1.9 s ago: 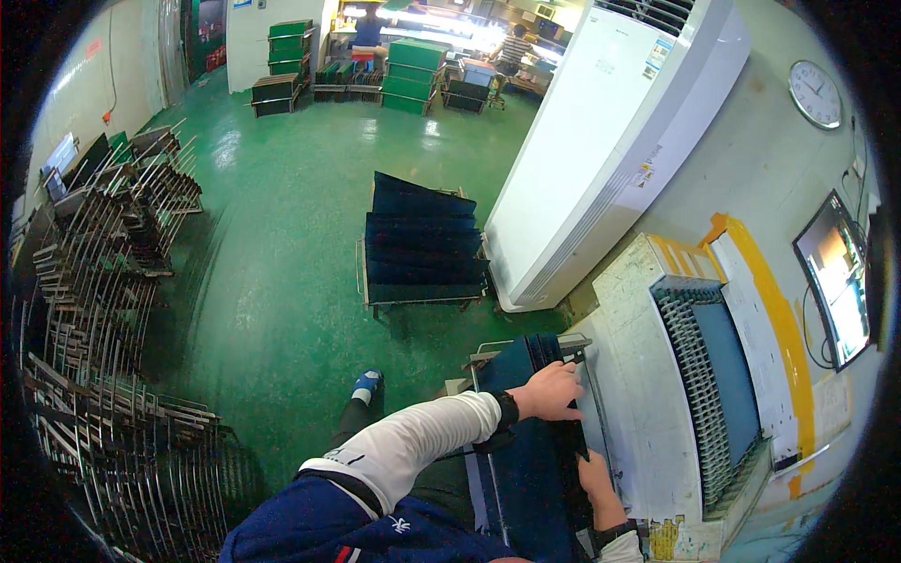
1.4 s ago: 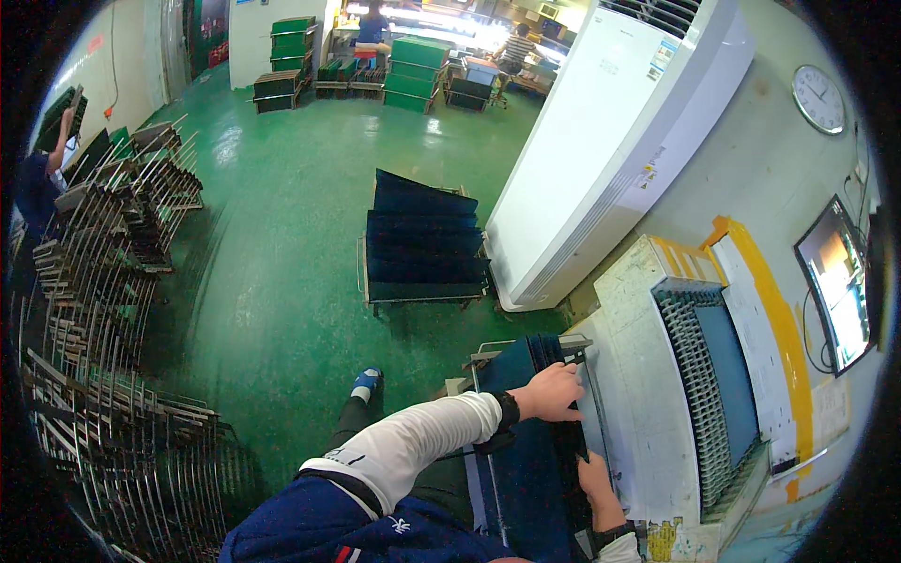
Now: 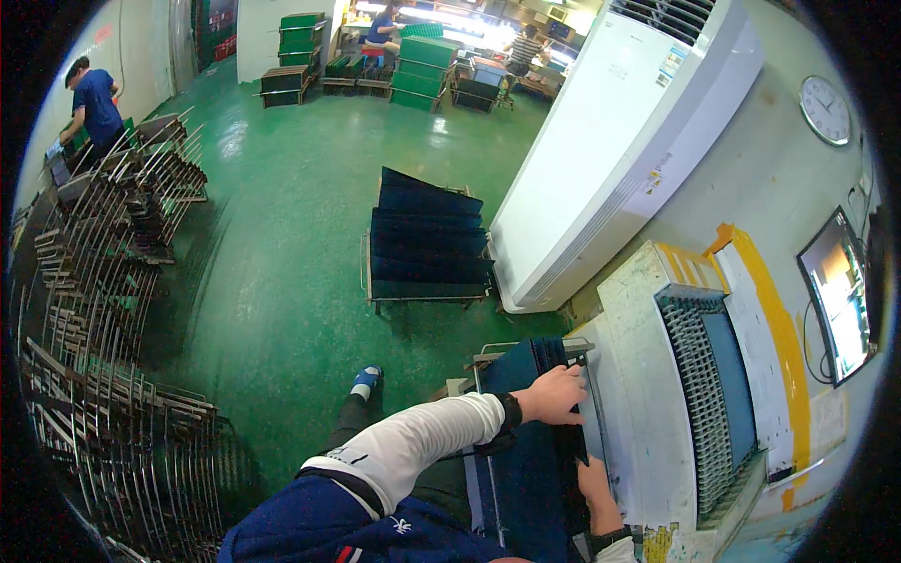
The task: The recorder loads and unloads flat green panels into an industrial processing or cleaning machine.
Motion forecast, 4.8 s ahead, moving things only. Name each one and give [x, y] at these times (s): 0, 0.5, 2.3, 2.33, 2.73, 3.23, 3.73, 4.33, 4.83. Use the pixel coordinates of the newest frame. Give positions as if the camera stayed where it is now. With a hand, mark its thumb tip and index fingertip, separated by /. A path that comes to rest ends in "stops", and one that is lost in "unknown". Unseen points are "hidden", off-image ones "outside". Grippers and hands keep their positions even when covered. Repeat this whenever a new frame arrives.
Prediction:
blue-green flat panel: [576, 432] [578, 432] [768, 375] [772, 376] [727, 419] [715, 404] stops
left hand: [581, 423]/[573, 403] [579, 417]/[583, 392] [565, 413]/[547, 402] [567, 413]/[549, 402] [572, 418]/[557, 409] [563, 411]/[546, 401] [564, 409]/[547, 401] [564, 431]/[549, 406] [563, 438]/[553, 407]
right hand: [576, 458]/[572, 461] [575, 457]/[576, 459] [775, 444]/[773, 438] [773, 444]/[770, 437] [707, 438]/[707, 439] [677, 413]/[667, 411] [680, 411]/[670, 407] [685, 408]/[672, 402] [658, 405]/[639, 414]

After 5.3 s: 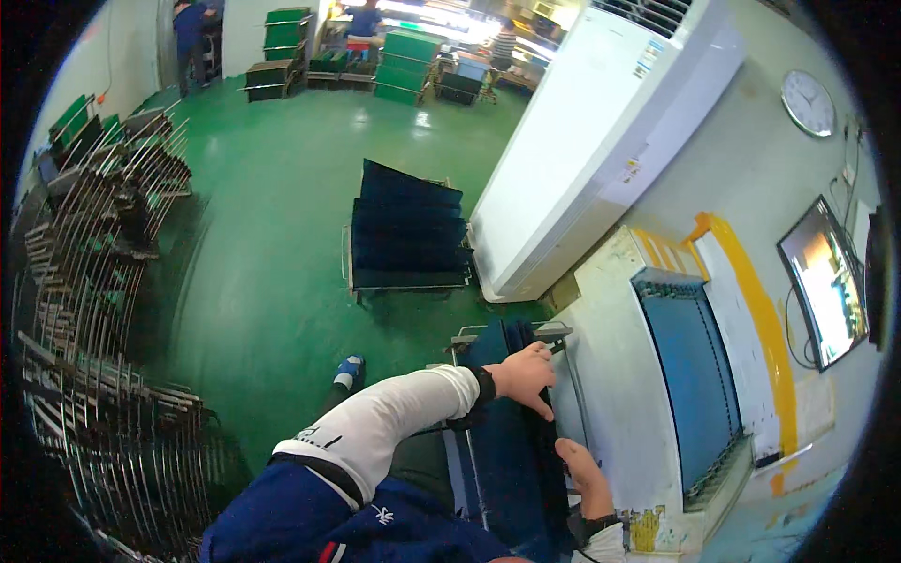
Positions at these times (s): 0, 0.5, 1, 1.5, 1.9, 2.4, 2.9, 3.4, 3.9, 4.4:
right hand: [554, 444]/[548, 445] [562, 436]/[566, 452] [556, 442]/[557, 443] stops

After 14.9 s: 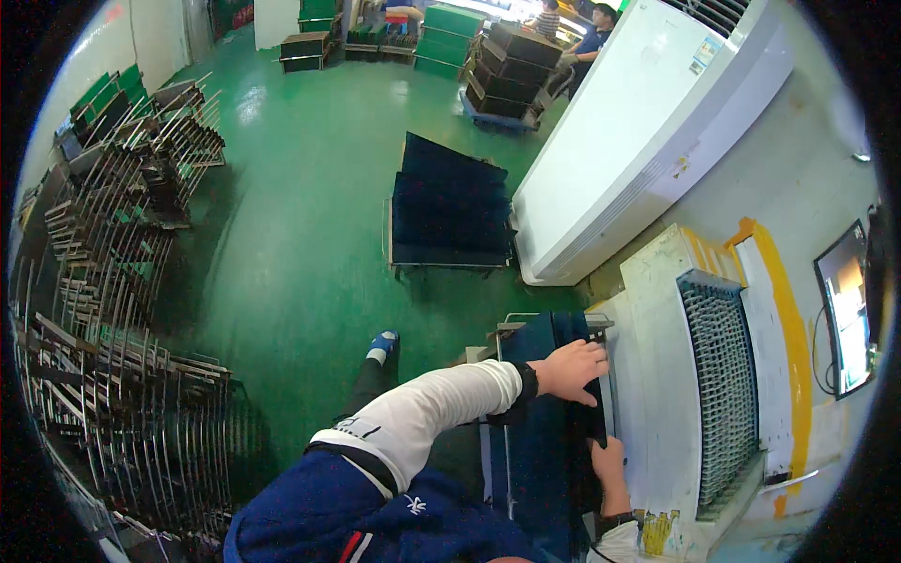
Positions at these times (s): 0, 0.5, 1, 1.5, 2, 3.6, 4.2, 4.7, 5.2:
blue-green flat panel: [595, 418] [599, 420] [642, 418] [774, 392] [744, 403] [743, 381] stops
left hand: [590, 403]/[596, 375] [590, 404]/[572, 386] [587, 402]/[571, 385] [582, 403]/[564, 385] [579, 395]/[562, 379] [575, 393]/[558, 378] [587, 400]/[572, 381] [589, 404]/[575, 382] [590, 406]/[581, 379]
right hand: [590, 443]/[593, 442] [605, 443]/[611, 442] [688, 448]/[697, 434] [776, 462]/[775, 453] [729, 416]/[727, 417] [711, 397]/[721, 400] [702, 400]/[712, 395] [587, 445]/[586, 434] [595, 440]/[586, 457]

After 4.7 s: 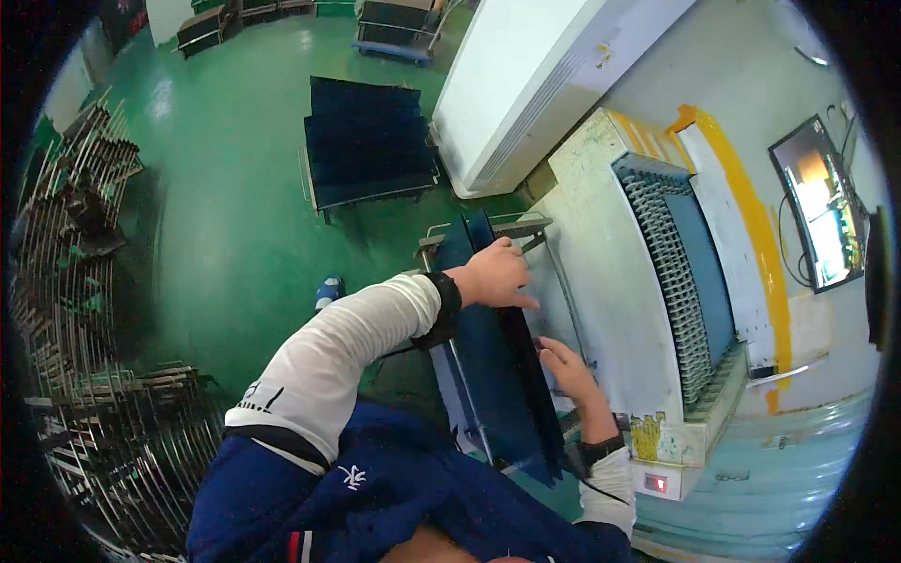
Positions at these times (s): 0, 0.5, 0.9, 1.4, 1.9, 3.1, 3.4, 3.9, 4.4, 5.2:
right hand: [541, 352]/[539, 340] [550, 345]/[545, 365] [536, 355]/[541, 356] stops

